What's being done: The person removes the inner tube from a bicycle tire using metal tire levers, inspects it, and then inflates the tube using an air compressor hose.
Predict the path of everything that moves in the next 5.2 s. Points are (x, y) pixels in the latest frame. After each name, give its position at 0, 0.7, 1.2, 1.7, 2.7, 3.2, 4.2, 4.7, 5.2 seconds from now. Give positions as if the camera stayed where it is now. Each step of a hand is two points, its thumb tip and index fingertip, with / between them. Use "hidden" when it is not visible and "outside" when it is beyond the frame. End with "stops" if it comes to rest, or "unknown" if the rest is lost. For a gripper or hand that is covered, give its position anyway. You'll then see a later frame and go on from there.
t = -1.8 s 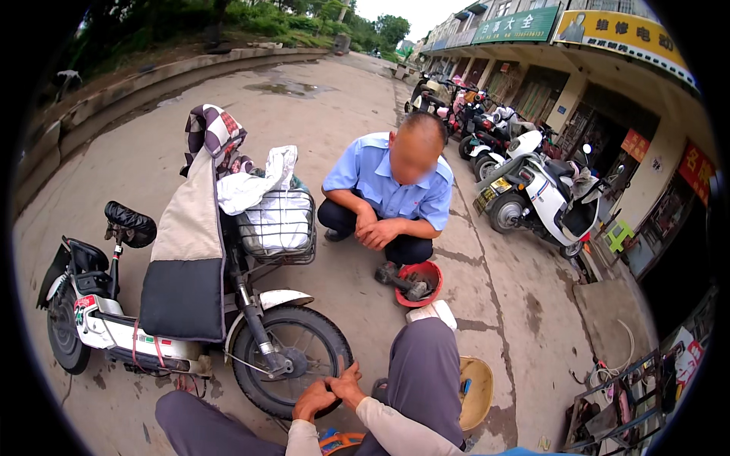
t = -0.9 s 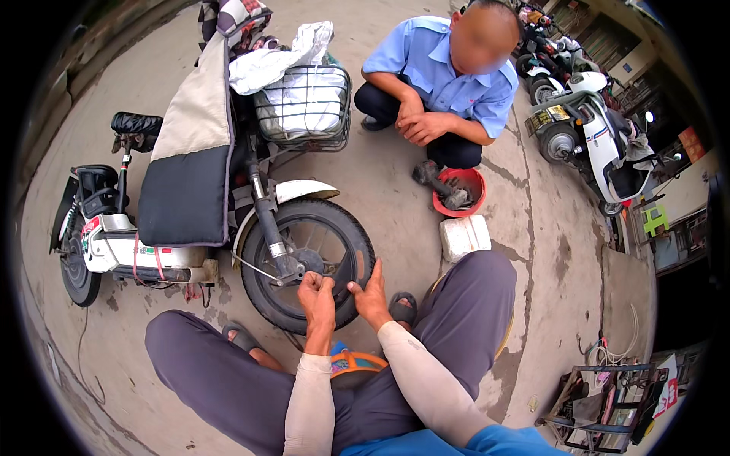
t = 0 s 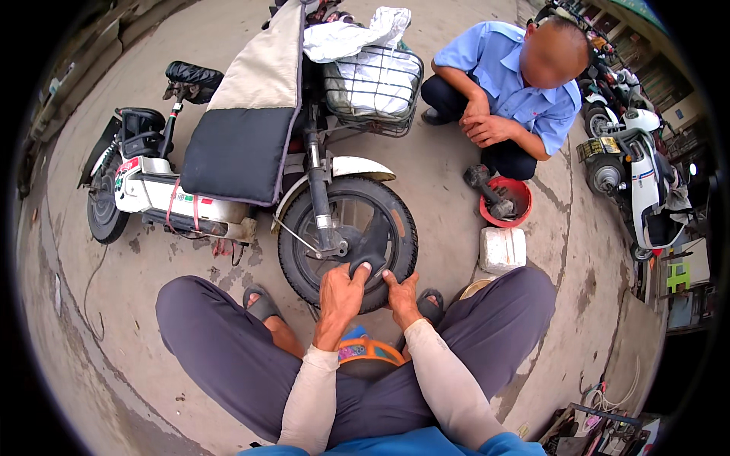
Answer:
black rubber inner tube: (372, 245) (312, 281) (313, 282) (298, 282) (352, 228) (362, 229) (366, 232) (364, 235) (371, 233)
left hand: (365, 261)/(358, 277) (373, 278)/(363, 266) (381, 270)/(375, 276) (347, 285)/(343, 273) (325, 283)/(316, 272) (367, 309)/(356, 276) (381, 309)/(375, 289) (384, 308)/(378, 294) (369, 306)/(368, 300)
right hand: (385, 273)/(405, 272) (400, 276)/(407, 276) (408, 256)/(407, 257) (394, 277)/(401, 276) (389, 275)/(413, 272) (375, 281)/(412, 275) (382, 281)/(410, 270) stops

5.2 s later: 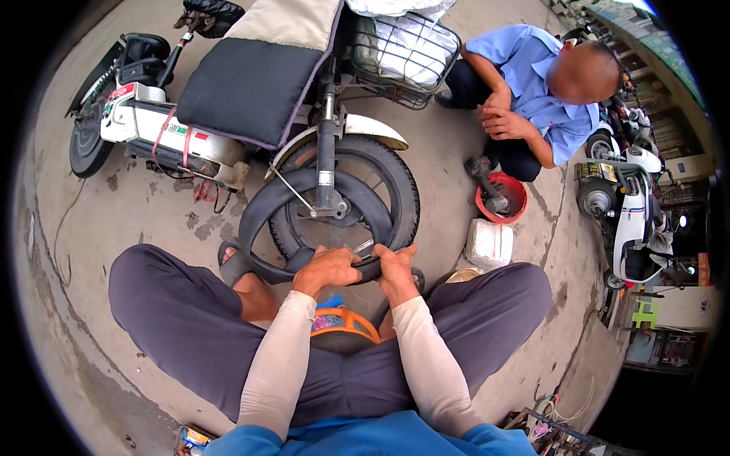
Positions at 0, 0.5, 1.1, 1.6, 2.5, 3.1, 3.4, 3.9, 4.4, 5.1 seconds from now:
black rubber inner tube: (367, 201) (368, 205) (335, 219) (383, 208) (393, 238) (394, 248) (394, 250) (397, 238) (403, 238) (395, 246)
left hand: (355, 276)/(353, 270) (364, 277)/(362, 263) (300, 211)/(310, 200) (303, 237)/(278, 219) (295, 239)/(278, 214) (283, 245)/(269, 238) (283, 244)/(272, 239) (303, 260)/(284, 244) (299, 294)/(319, 301) (341, 337)/(344, 319)
right hand: (372, 250)/(399, 245) (372, 248)/(407, 239) (371, 253)/(407, 242) (399, 232)/(404, 229) (385, 291)/(385, 283) (375, 285)/(373, 280) (361, 288)/(363, 284) (353, 282)/(353, 276) (355, 279)/(359, 265) (339, 280)/(336, 275)

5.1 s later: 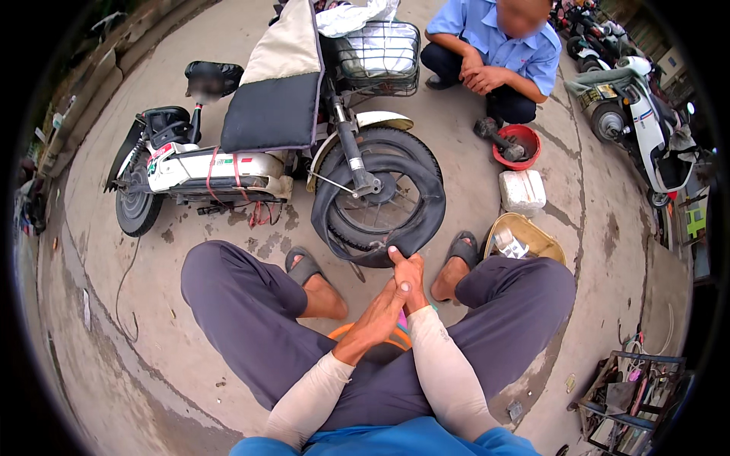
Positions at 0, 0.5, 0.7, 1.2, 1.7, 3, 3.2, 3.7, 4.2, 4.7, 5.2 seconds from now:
black rubber inner tube: (431, 205) (437, 191) (423, 184) (439, 179) (436, 181) (419, 213) (420, 207) (421, 209) (424, 206) stops
left hand: (402, 282)/(404, 277) (187, 231)/(187, 228) (219, 259)/(218, 257) (240, 250)/(239, 249) (248, 250)/(248, 244) (379, 277)/(384, 267) (374, 271)/(382, 260) (366, 226)/(371, 225) (363, 209)/(369, 206) (361, 213)/(369, 207) (366, 217)/(375, 204)
right hand: (392, 250)/(389, 248) (405, 257)/(413, 245) (400, 267)/(410, 252) (414, 266)/(429, 251) (404, 271)/(411, 260) (378, 247)/(367, 255) (377, 239)/(368, 248) (394, 235)/(390, 241) (396, 236)/(398, 245) stops

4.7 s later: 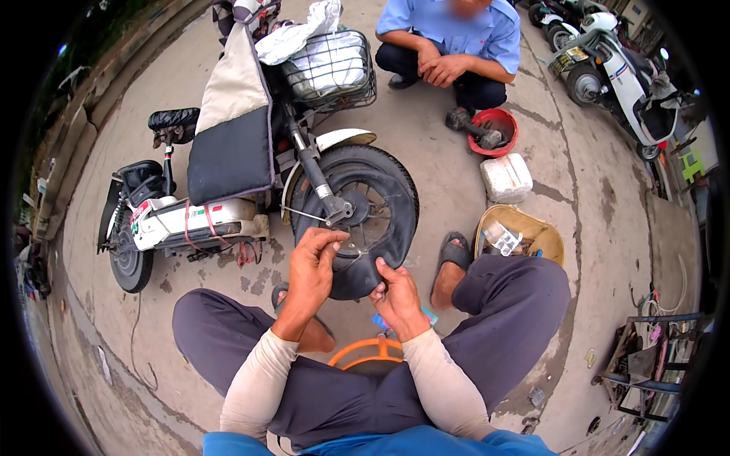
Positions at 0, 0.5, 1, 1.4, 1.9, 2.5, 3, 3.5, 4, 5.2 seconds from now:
black rubber inner tube: (400, 222) (399, 221) (403, 224) (401, 225) (399, 220) (378, 257) (387, 247) (382, 253) (383, 253) (390, 240)
left hand: (334, 244)/(342, 237) (339, 249)/(345, 235) (355, 257)/(356, 246) (357, 250)/(361, 247) (352, 243)/(355, 240) (348, 250)/(351, 249) (359, 239)/(363, 235) (352, 247)/(357, 240) (352, 248)/(357, 240) (358, 242)/(361, 234)
right hand: (380, 258)/(380, 264) (379, 258)/(381, 266) (383, 258)/(385, 267) (387, 261)/(388, 270) (419, 278)/(414, 263) (387, 213)/(384, 198) (382, 206)/(379, 197) (374, 210)/(370, 203) (377, 200)/(370, 199) (383, 191)/(381, 201)

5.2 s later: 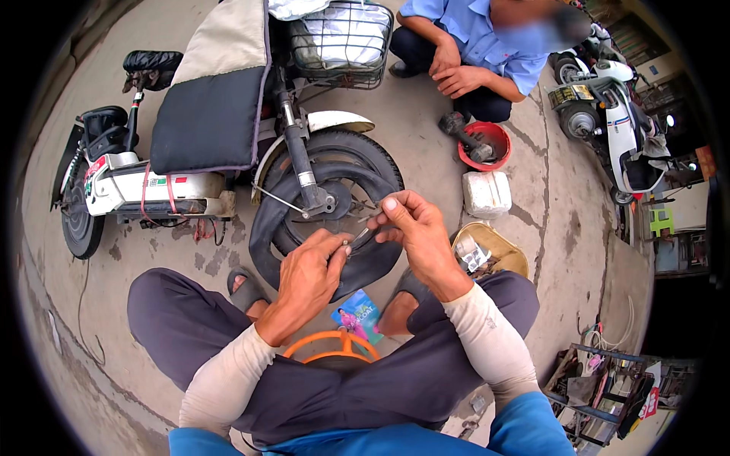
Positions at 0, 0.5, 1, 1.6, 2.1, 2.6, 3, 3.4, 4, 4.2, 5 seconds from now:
black rubber inner tube: (379, 253) (370, 258) (379, 198) (382, 197) (392, 209) (387, 212) stops
left hand: (344, 250)/(347, 239) (342, 252)/(347, 241) (346, 255)/(348, 242) (347, 257)/(345, 249) (341, 264)/(339, 260) (337, 265)/(340, 260) (341, 267)/(338, 264) stops
right hand: (385, 201)/(378, 208) (374, 219)/(367, 209) (364, 241)/(362, 226) (357, 244)/(360, 233) (354, 245)/(358, 243) (351, 243)/(365, 241) (346, 243)/(367, 249) (355, 248)/(358, 246) (348, 247)/(367, 248) (352, 248)/(360, 242) (354, 248)/(364, 249)

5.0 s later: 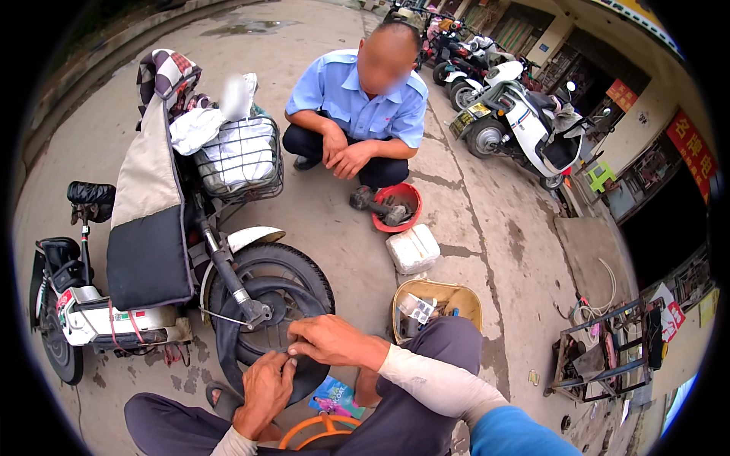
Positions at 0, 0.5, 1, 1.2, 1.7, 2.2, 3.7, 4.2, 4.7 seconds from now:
black rubber inner tube: (311, 306) (312, 306) (313, 308) (313, 308) (314, 310) (314, 308) (325, 330) (319, 325) (315, 324)
left hand: (290, 362)/(288, 365) (296, 369)/(291, 371) (294, 367)/(290, 368) (295, 368)/(291, 368) (294, 371)/(291, 367) (295, 370)/(291, 366) (302, 382)/(302, 377) (242, 364)/(213, 357) (228, 343)/(220, 342)
right hand: (293, 346)/(304, 344) (293, 351)/(307, 348) (294, 356)/(297, 353) (294, 360)/(293, 356) (297, 363)/(291, 355) (294, 362)/(303, 351) (330, 283)/(347, 279) (326, 328)/(343, 334) (319, 310)/(324, 321)

